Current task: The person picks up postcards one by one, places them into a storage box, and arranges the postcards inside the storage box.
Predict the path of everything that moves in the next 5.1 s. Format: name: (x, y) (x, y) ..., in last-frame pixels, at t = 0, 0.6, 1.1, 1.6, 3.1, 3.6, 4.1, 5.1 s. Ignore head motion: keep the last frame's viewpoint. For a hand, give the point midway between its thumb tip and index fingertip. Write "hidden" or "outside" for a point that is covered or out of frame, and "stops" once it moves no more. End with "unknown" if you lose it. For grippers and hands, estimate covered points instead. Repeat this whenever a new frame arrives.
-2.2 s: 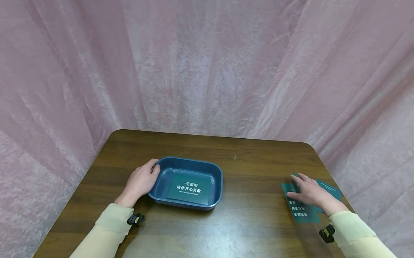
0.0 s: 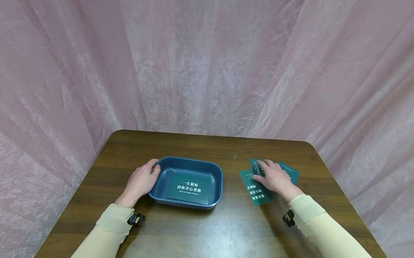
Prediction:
teal postcard with four large characters (美好祝愿): (287, 178) (283, 177) (279, 175) (278, 176) (282, 181) (280, 177) (279, 174) (274, 171)
teal postcard with two long text lines: (261, 173) (262, 174) (262, 174) (262, 174) (272, 185) stops
right hand: (254, 169) (275, 173) (273, 173) (276, 170) (279, 179) (280, 174) (280, 168) (274, 161)

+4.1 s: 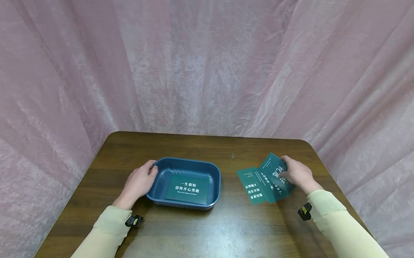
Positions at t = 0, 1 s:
right hand: (278, 167) (272, 160)

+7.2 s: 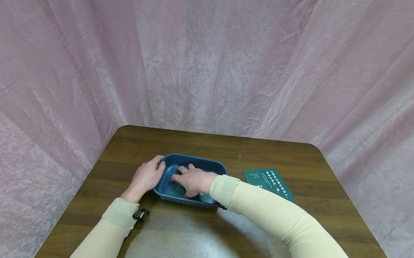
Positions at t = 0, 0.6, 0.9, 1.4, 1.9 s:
right hand: (176, 188) (175, 189) (177, 184) (194, 168) (222, 163)

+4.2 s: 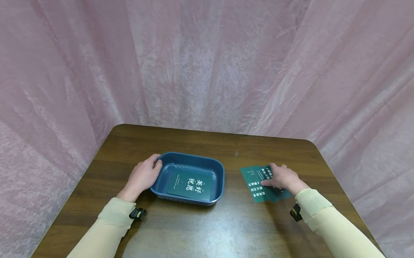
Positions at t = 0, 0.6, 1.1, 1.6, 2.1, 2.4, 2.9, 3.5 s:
teal postcard with two long text lines: (274, 182) (272, 182) (269, 180) (269, 180) (267, 179) (268, 179) (269, 180) (262, 174)
right hand: (265, 172) (262, 174) (260, 173) (261, 173) (258, 171) (262, 168) (263, 167) (256, 161)

